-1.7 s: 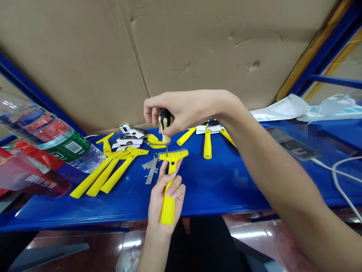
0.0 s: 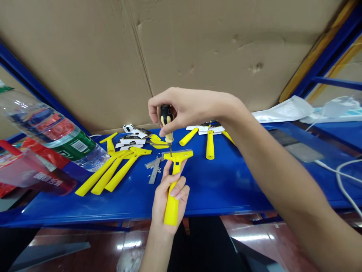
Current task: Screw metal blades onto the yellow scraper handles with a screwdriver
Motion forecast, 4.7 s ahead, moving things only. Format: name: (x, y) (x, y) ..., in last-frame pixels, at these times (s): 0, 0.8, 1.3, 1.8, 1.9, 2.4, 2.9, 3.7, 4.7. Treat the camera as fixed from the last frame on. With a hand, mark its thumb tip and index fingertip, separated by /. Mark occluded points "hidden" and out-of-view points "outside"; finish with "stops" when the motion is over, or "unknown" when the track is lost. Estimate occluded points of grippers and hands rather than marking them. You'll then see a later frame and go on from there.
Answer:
yellow scraper: (174, 184) (175, 184) (176, 184) (176, 183) (176, 184) (176, 182) (176, 186) (177, 186) (180, 190)
black and yellow screwdriver: (168, 128) (169, 127) (170, 130) (171, 131) (171, 131) (170, 130) (174, 135) hidden (190, 127)
left hand: (178, 173)/(172, 156) (180, 174)/(173, 157) (179, 174)/(174, 159) (180, 173)/(175, 160) (180, 173)/(176, 159) (181, 173)/(174, 158) (183, 177)/(174, 162) (184, 178)/(176, 159) (187, 181)/(174, 157)
right hand: (165, 134)/(161, 126) (168, 135)/(162, 125) (167, 138)/(166, 131) (172, 138)/(168, 133) (170, 138)/(167, 131) (160, 133)/(162, 121) (164, 138)/(163, 120) unknown

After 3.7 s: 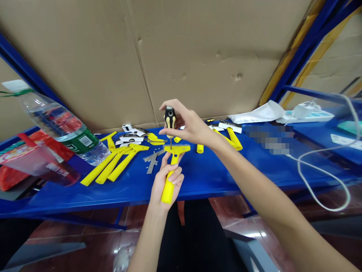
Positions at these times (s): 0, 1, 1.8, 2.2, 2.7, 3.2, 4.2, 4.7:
yellow scraper: (171, 172) (173, 174) (165, 202) (162, 195) (163, 170) (165, 170) (159, 172) (161, 172)
black and yellow screwdriver: hidden (182, 125) (174, 134) (175, 131) (183, 123) (181, 126) (180, 130) (179, 127)
left hand: (177, 165)/(171, 151) (179, 167)/(169, 149) (169, 189)/(161, 171) (165, 181)/(156, 170) (166, 160)/(156, 156) (168, 161)/(158, 154) (162, 162)/(152, 157) (164, 162)/(154, 155)

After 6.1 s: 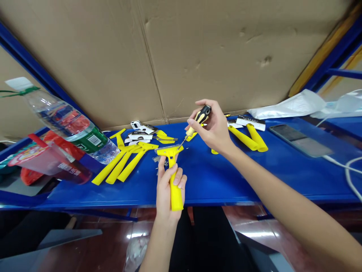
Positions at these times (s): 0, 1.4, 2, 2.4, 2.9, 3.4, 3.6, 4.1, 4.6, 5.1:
black and yellow screwdriver: (195, 125) (192, 125) (192, 127) (198, 128) (194, 127) (193, 128) (192, 126) (190, 126) stops
right hand: (191, 122)/(196, 104) (187, 129)/(184, 100) (182, 133)/(185, 103) (185, 130)/(189, 103) (191, 125)/(187, 99) (188, 126)/(185, 104) (189, 124)/(184, 103) (186, 130)/(184, 100) (184, 131)/(183, 103) (185, 134)/(186, 103)

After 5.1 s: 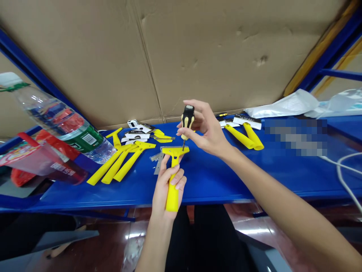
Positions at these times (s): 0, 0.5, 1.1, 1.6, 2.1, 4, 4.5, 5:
yellow scraper: (174, 177) (174, 177) (174, 177) (174, 178) (160, 184) hidden (192, 109) (200, 109)
black and yellow screwdriver: (186, 126) (189, 125) (187, 126) (190, 123) (198, 117) hidden (200, 120) (207, 114)
left hand: (179, 166)/(170, 153) (179, 166)/(172, 153) (178, 167)/(171, 154) (177, 168)/(170, 153) (166, 181)/(151, 157) unknown
right hand: (182, 133)/(183, 102) (181, 131)/(181, 102) (179, 135)/(180, 102) (181, 126)/(189, 96) (197, 108)/(210, 101) unknown

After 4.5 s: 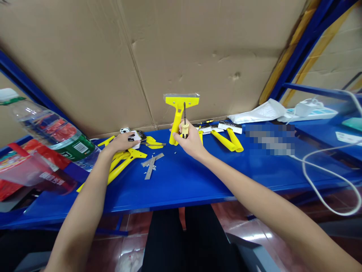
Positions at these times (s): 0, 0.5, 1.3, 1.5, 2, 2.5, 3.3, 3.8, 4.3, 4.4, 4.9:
yellow scraper: (178, 118) (185, 117) (186, 119) (190, 119) (194, 117) (187, 121) (184, 119) (175, 128) (165, 122) (167, 123) (169, 134)
black and yellow screwdriver: (185, 127) (191, 122) (202, 117) (206, 117) (209, 117) (201, 120) (198, 118) (186, 124) (192, 122) (192, 122) (195, 122)
black and white packaging card: (136, 138) (134, 136) (160, 126) (165, 121) (163, 124) (167, 124) (163, 132) (172, 141) (162, 129) (162, 129) (168, 125)
left hand: (140, 140)/(135, 134) (138, 138)/(137, 135) (158, 126)/(161, 123) (163, 130)/(163, 123) (165, 133)/(162, 126) (169, 136)/(165, 126) (169, 138)/(163, 130) (181, 150)/(175, 151) (171, 136)/(175, 132) (171, 136)/(176, 134) (175, 141)/(171, 130)
right hand: (171, 132)/(178, 130) (176, 124)/(187, 128) (183, 115)/(197, 121) (188, 112)/(200, 120) (190, 111)/(202, 119) (182, 117)/(196, 124) (181, 116)/(193, 124) (171, 127)/(181, 132) (169, 129)/(188, 128) (169, 129)/(188, 129) (174, 122)/(190, 128)

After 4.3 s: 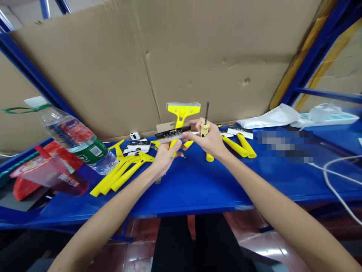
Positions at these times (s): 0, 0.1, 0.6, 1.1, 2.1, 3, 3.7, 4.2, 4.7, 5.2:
yellow scraper: (178, 127) (179, 128) (180, 139) (184, 146) (183, 149) (156, 166) (139, 180) (113, 201) (130, 191) (144, 194)
black and yellow screwdriver: (205, 127) (205, 127) (208, 127) (208, 125) (212, 126) (203, 130) (180, 191) hidden (162, 149) (167, 144)
black and white packaging card: (174, 134) (173, 133) (178, 129) (183, 129) (185, 126) (147, 137) (130, 153) (105, 176) (122, 165) (144, 167)
left hand: (184, 141)/(186, 137) (184, 141)/(187, 138) (188, 146)/(182, 134) (192, 153)/(184, 136) (185, 140)/(175, 136) (159, 149)/(153, 147) unknown
right hand: (183, 134)/(201, 133) (182, 133)/(200, 134) (186, 127)/(201, 133) (186, 127)/(203, 131) (190, 124)/(206, 131) (182, 132)/(196, 136) unknown

